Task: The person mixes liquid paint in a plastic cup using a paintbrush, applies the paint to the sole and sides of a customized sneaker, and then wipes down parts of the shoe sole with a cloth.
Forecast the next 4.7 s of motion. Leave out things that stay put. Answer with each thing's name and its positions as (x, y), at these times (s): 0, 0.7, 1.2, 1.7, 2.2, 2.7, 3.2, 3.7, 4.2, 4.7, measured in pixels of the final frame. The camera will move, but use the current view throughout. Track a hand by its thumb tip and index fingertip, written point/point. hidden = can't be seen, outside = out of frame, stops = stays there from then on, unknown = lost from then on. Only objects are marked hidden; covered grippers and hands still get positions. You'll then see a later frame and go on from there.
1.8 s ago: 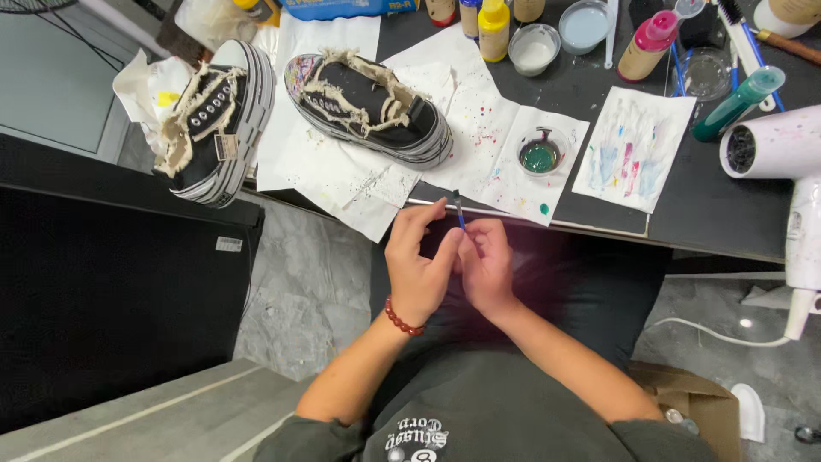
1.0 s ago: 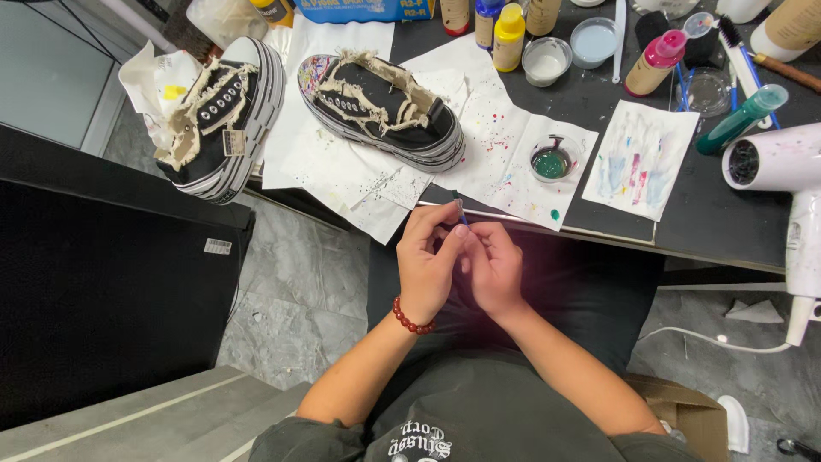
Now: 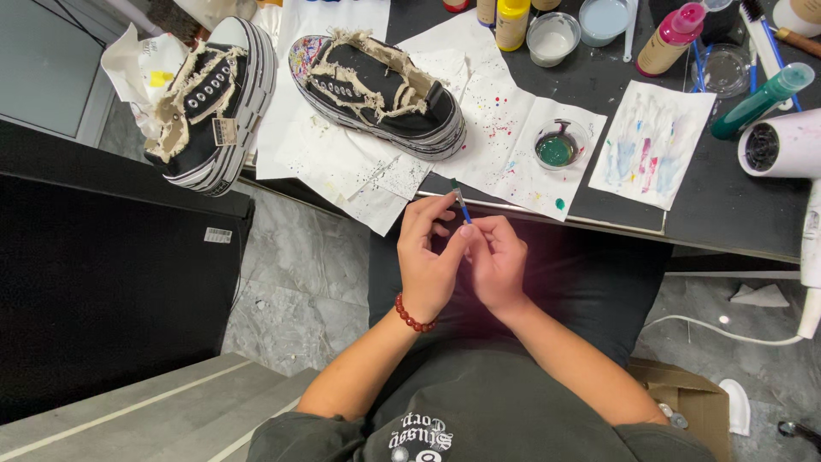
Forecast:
blue-handled paintbrush: (467, 216) (460, 198) (461, 194) (450, 208) (450, 210) (445, 198) (463, 208) (462, 188) (501, 212) (536, 230)
left hand: (467, 229)/(453, 196) (479, 212)/(473, 179) (480, 230)/(467, 203) (473, 219)/(465, 184) (463, 229)/(442, 184) (470, 230)/(461, 203) (488, 233)/(467, 183) (491, 220)/(482, 206) (472, 270)/(483, 229) (445, 279)/(473, 243)
right hand: (469, 228)/(468, 230) (451, 218)/(453, 221) (450, 218)/(453, 228) (442, 225)/(444, 231) (442, 227)/(441, 231) (440, 231)/(445, 236) (459, 222)/(456, 225) (457, 213)/(462, 215) (498, 226)/(493, 227) (534, 237)/(527, 237)

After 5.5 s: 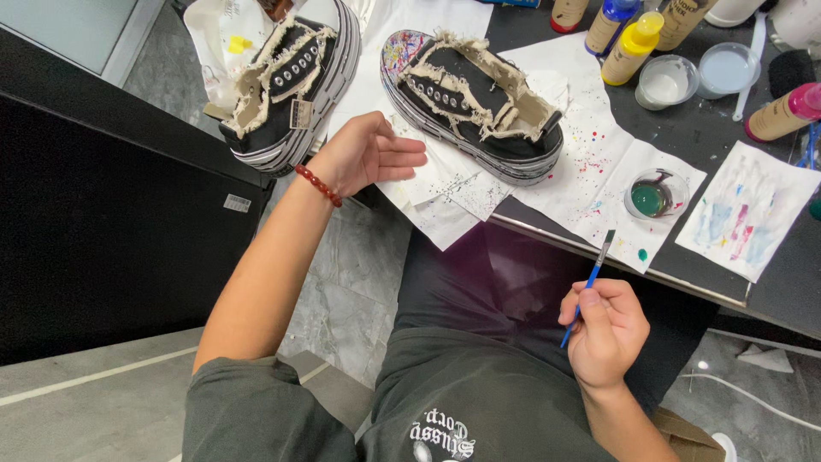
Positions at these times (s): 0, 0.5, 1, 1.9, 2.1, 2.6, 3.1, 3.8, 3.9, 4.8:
blue-handled paintbrush: (590, 282) (572, 283) (549, 283) (548, 289) (550, 287) (541, 284) (585, 277) (640, 296) (628, 297) (580, 287)
black frayed sneaker with paint-splattered toe: (472, 107) (472, 107) (472, 107) (472, 107) (472, 107) (472, 107) (472, 107) (469, 113) (461, 110) (391, 68)
left hand: (383, 128)/(393, 139) (372, 148)/(379, 151) (366, 152)/(377, 154) (415, 249)/(421, 228) (394, 211)/(383, 193) (378, 129)/(369, 138) (370, 129)/(360, 138) (534, 129)/(513, 126) (498, 110)/(478, 112) (352, 72)/(322, 72)
right hand: (589, 294)/(582, 288) (573, 291)/(565, 286) (550, 292)/(542, 288) (549, 296)/(541, 292) (551, 295)/(543, 291) (543, 293)/(534, 293) (581, 288)/(579, 283) (633, 304)/(638, 302) (622, 303)/(627, 299) (577, 296)/(578, 290)

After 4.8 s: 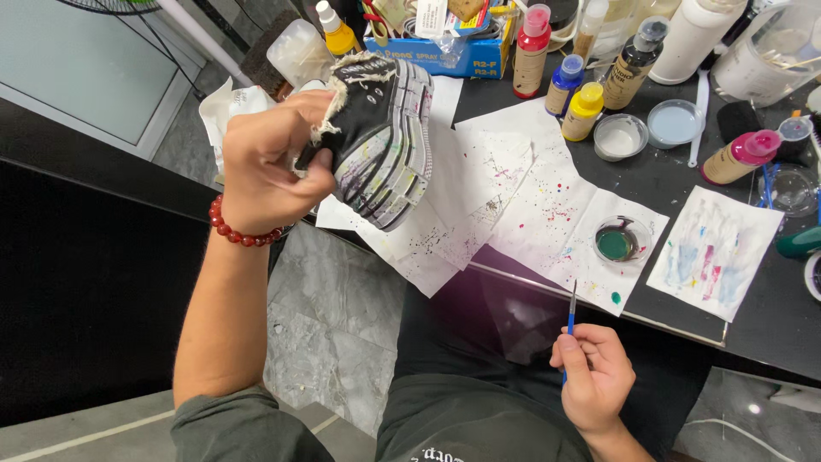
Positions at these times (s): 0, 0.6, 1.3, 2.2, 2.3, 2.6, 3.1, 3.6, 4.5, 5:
blue-handled paintbrush: (570, 329) (570, 336) (703, 388) (713, 256) (712, 257) (712, 258) (722, 260) (671, 244) stops
black frayed sneaker with paint-splattered toe: (366, 139) (434, 165) (455, 173) (416, 166) (413, 166) (410, 168) (410, 167) (445, 174) (454, 173) (454, 173)
left hand: (322, 153)/(293, 158) (403, 215)/(390, 211) (453, 245)/(448, 237) (380, 194)/(368, 202) (375, 193)/(361, 202) (367, 192)/(351, 206) (371, 199)/(355, 212) (430, 223)/(417, 224) (611, 285)/(602, 213) (603, 279)/(610, 201)
right hand: (567, 338)/(568, 332) (567, 345)/(568, 340) (699, 392)/(701, 368) (715, 248)/(703, 266) (715, 250)/(703, 266) (709, 250)/(695, 264) (696, 241)/(679, 250) (645, 233)/(646, 239) (635, 232)/(637, 238) (634, 236)/(635, 240)

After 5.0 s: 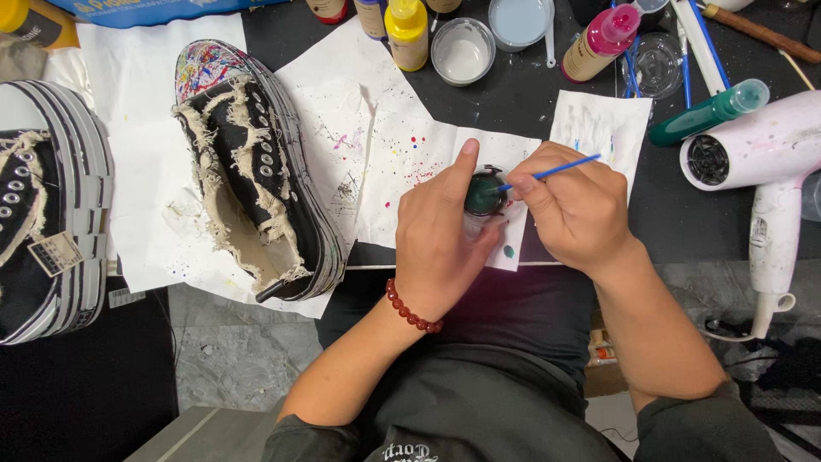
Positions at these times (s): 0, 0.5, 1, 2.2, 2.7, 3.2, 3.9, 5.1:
blue-handled paintbrush: (548, 173) (573, 220) (596, 176) (576, 226) (574, 225) (598, 179) (563, 203) (646, 191)
black frayed sneaker with paint-splattered toe: (259, 171) (259, 171) (259, 171) (259, 171) (259, 171) (259, 171) (259, 171) (232, 175)
left hand: (493, 225)/(470, 144) (493, 218)/(470, 157) (493, 223)/(473, 160) (493, 225)/(473, 163) (493, 219)/(474, 165) (491, 224)/(477, 166) (491, 223)/(468, 147) (253, 175)/(221, 196)
right hand: (511, 175)/(513, 178) (531, 204)/(532, 203) (558, 171)/(547, 175) (538, 213)/(538, 208) (538, 208)/(540, 207) (567, 169)/(553, 176) (536, 194)/(532, 193) (657, 189)/(625, 184)

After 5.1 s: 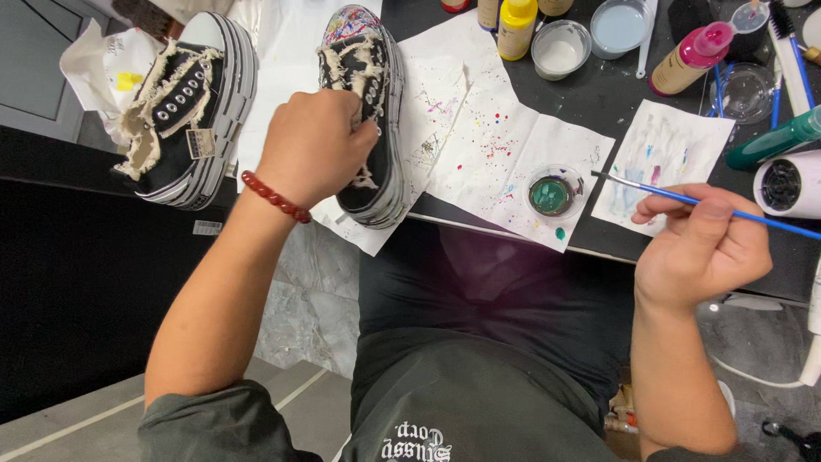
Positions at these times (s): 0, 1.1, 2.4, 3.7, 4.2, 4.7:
blue-handled paintbrush: (708, 207) (600, 301) (464, 259) (356, 200) (339, 207) (351, 212)
black frayed sneaker with paint-splattered toe: (363, 115) (343, 109) (335, 109) (343, 106) stops
left hand: (377, 120)/(348, 131) (298, 124)/(278, 128) (281, 116)/(277, 101) (354, 243)/(337, 210) (331, 235)/(313, 203) (332, 235)/(326, 195)
right hand: (719, 202)/(689, 202) (602, 302)/(590, 288) (466, 267)/(461, 242) (368, 204)/(357, 199) (354, 210)/(342, 207) (363, 216)/(353, 211)

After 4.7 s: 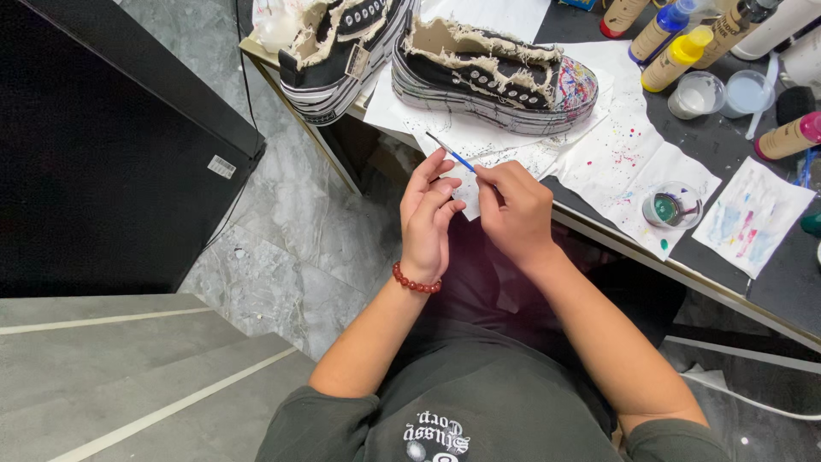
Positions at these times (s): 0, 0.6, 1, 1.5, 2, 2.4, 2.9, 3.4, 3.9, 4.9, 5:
blue-handled paintbrush: (475, 171) (453, 162) (462, 168) (512, 191) (513, 205) (561, 238) (581, 263) (587, 262) (584, 264) (798, 281) (797, 271)
black frayed sneaker with paint-splattered toe: (494, 78) (494, 78) (494, 78) (494, 78) (494, 78) (494, 78) (500, 65) (476, 33) (489, 70) (541, 94) (536, 95)
left hand: (442, 189)/(441, 154) (426, 182)/(421, 150) (430, 192)/(426, 164) (493, 211)/(494, 176) (485, 217)/(487, 190) (439, 117)/(430, 107) (479, 50)/(451, 28) (491, 0)/outside (502, 11)/(491, 20) (555, 78)/(521, 99) (544, 81)/(521, 100)
right hand: (483, 179)/(480, 170) (465, 173)/(459, 162) (475, 179)/(467, 170) (517, 195)/(520, 193) (519, 208)/(524, 206) (562, 248)/(564, 243) (583, 274)/(580, 268) (586, 272)/(585, 266) (584, 272)/(581, 265) (798, 290)/(811, 284) (796, 281)/(809, 274)

